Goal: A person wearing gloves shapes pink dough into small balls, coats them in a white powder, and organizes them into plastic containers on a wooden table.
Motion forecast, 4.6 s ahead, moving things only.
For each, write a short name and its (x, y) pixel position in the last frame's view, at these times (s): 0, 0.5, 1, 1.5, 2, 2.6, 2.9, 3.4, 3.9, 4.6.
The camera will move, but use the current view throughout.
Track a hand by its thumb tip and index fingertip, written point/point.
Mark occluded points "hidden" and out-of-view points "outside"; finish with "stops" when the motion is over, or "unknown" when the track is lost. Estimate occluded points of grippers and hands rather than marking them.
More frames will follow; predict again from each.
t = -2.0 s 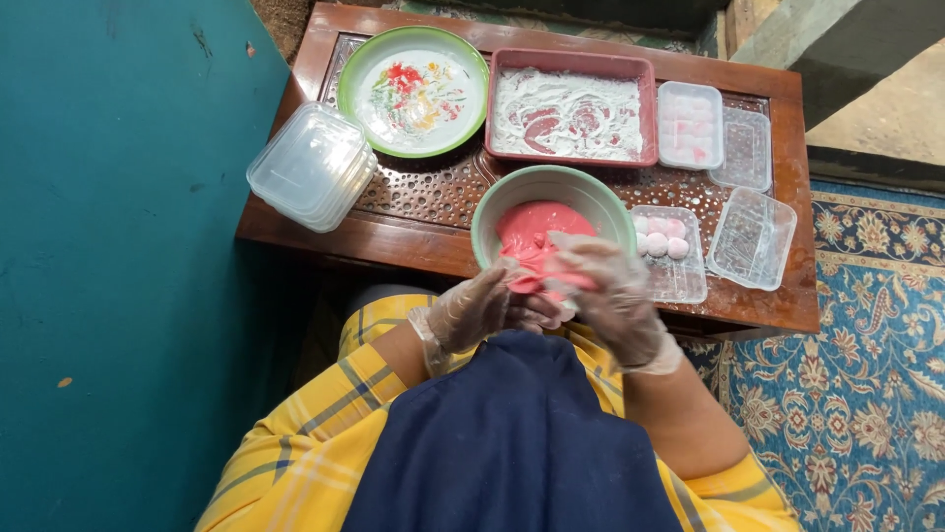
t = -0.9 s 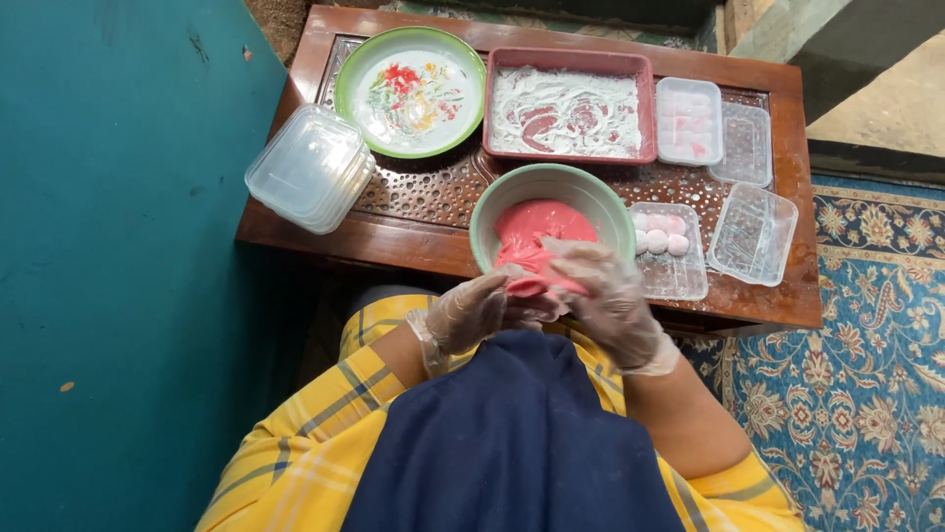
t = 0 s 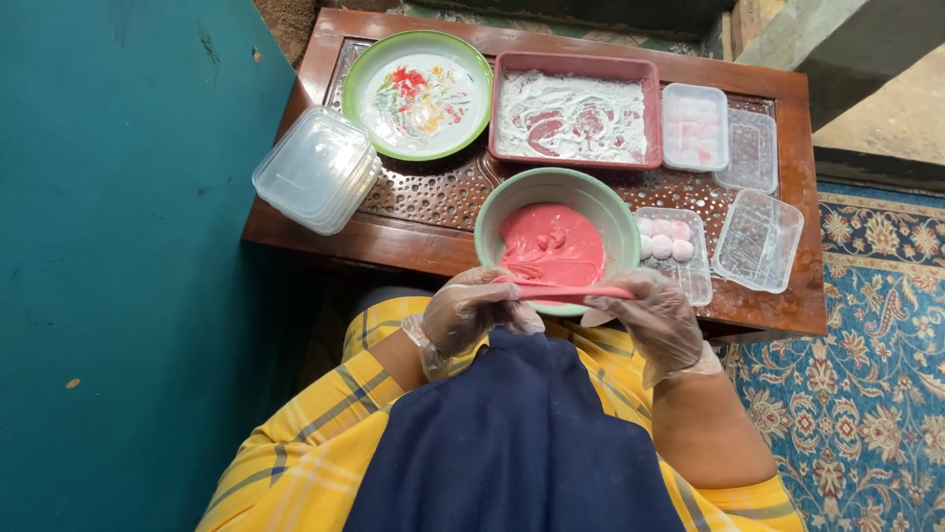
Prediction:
small pink dough ball: (569, 293) (530, 287) (549, 300) (524, 282) (520, 294) (552, 291) (527, 297) (533, 287) (596, 256) (595, 254)
left hand: (512, 291)/(516, 291) (538, 288)/(534, 297) (527, 303)/(530, 302) (530, 277)/(551, 290) (544, 296)/(553, 289) (508, 298)/(525, 278) (522, 287)/(548, 279) (519, 275)/(532, 246) (457, 242)/(526, 234) (446, 236)/(511, 227)
right hand: (586, 308)/(587, 293) (523, 310)/(535, 249) (572, 312)/(561, 295) (533, 290)/(529, 263) (521, 315)/(514, 286) (590, 292)/(590, 286) (519, 299)/(515, 276) (536, 292)/(527, 266) (589, 261)/(577, 265) (578, 253)/(577, 243)

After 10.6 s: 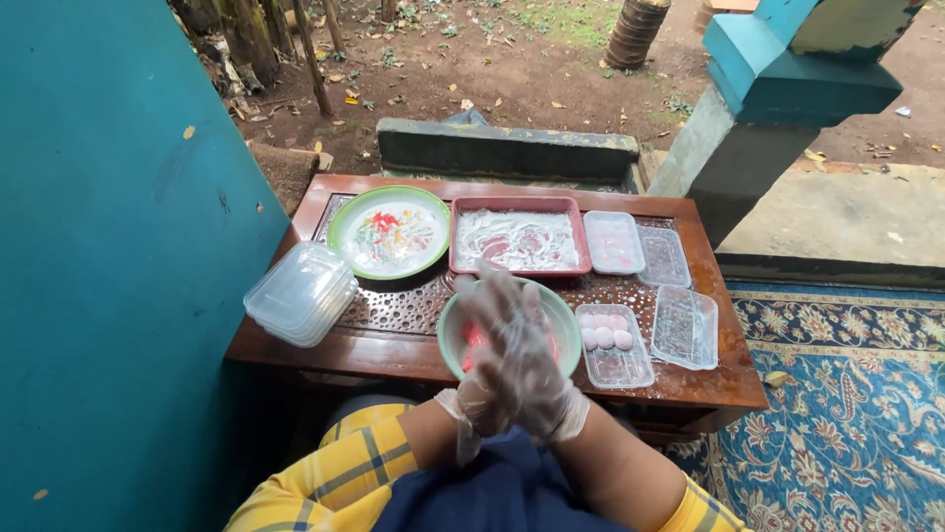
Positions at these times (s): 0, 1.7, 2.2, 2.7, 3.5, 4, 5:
left hand: (499, 321)/(504, 277) (451, 301)/(522, 297) (490, 315)/(542, 306) (523, 331)/(533, 303) (517, 373)/(496, 340) (444, 363)/(442, 297) (510, 338)/(519, 293)
right hand: (468, 356)/(451, 299) (492, 339)/(492, 278) (477, 372)/(478, 310) (445, 424)/(433, 360) (468, 408)/(453, 356) (449, 393)/(438, 335) (496, 363)/(488, 305)

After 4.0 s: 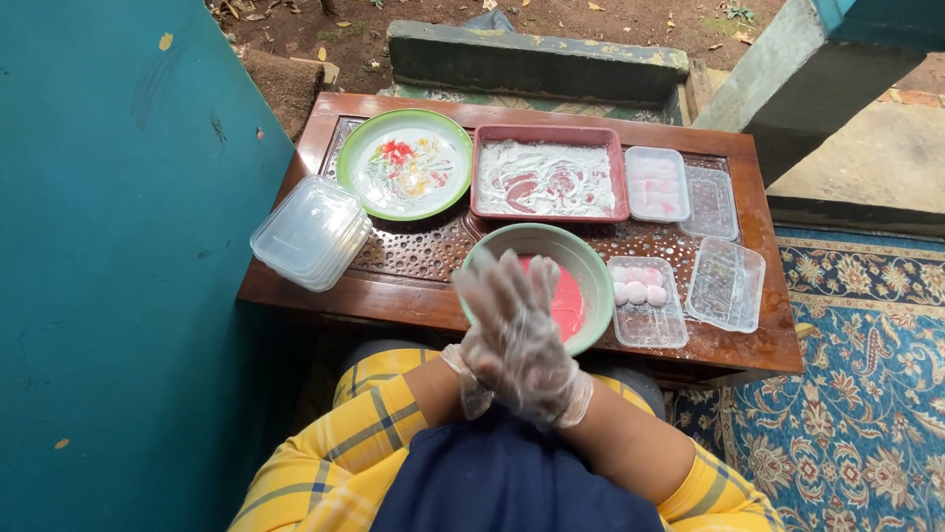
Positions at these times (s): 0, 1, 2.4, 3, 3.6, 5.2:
left hand: (472, 333)/(471, 256) (544, 304)/(561, 256) (530, 309)/(550, 286) (530, 309)/(543, 280) (499, 264)/(513, 235) (460, 286)/(443, 254)
right hand: (474, 361)/(464, 299) (528, 332)/(523, 267) (519, 303)/(513, 236) (514, 312)/(507, 245) (515, 299)/(500, 263) (579, 186)/(582, 188)

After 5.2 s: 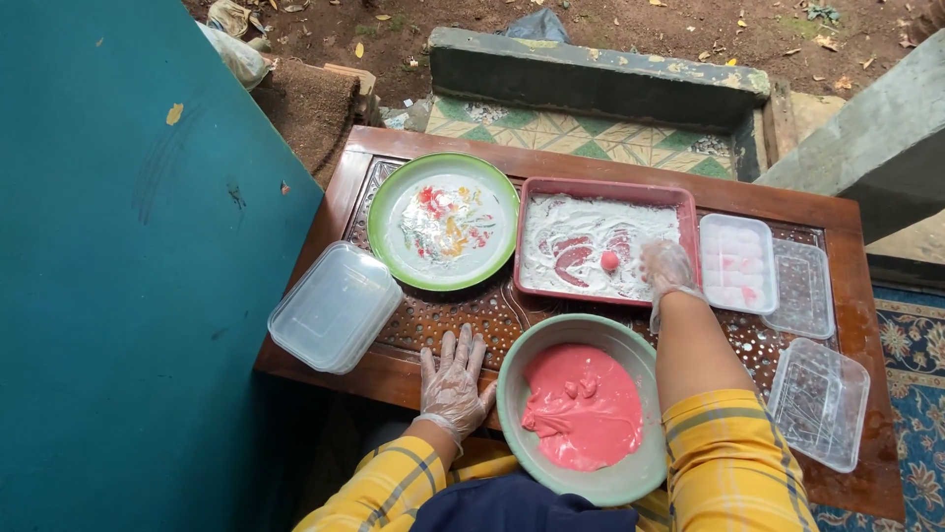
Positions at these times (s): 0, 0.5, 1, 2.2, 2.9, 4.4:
small pink dough ball: (610, 262) (610, 262) (610, 227) hidden hidden (609, 252)
right hand: (638, 249)/(641, 249) (627, 239)/(621, 239) (631, 229)/(625, 231) (594, 274)/(596, 239) (606, 264)/(611, 229) (621, 250)/(634, 254)

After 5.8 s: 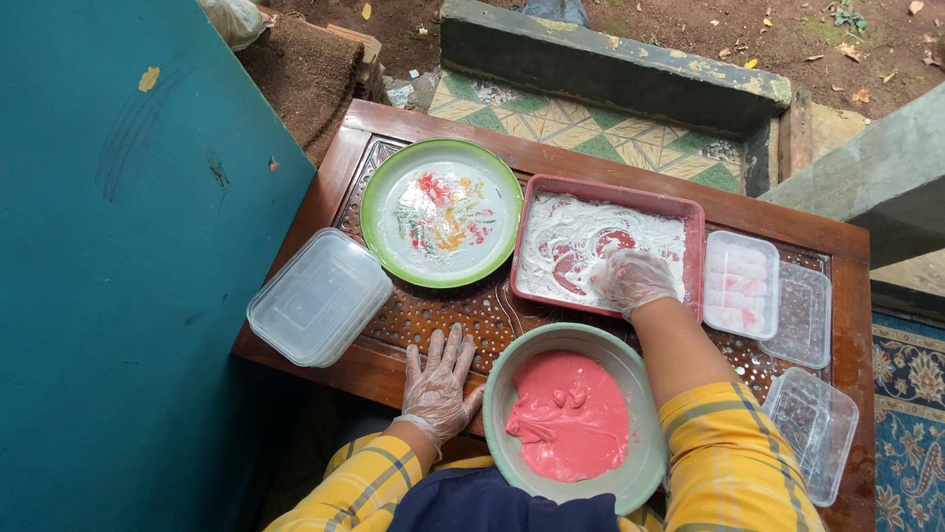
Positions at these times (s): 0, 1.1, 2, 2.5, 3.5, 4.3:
small pink dough ball: (600, 276) (759, 420) (672, 442) stops
left hand: (485, 388)/(471, 340) (486, 392)/(475, 345) (487, 390)/(475, 343) (488, 388)/(473, 341) (509, 472)/(520, 470) (502, 453)/(500, 448)
right hand: (596, 274)/(609, 260) (760, 419)/(758, 408) (682, 440)/(687, 432) (686, 443)/(693, 441) (513, 432)/(520, 413) (579, 413)/(570, 411)

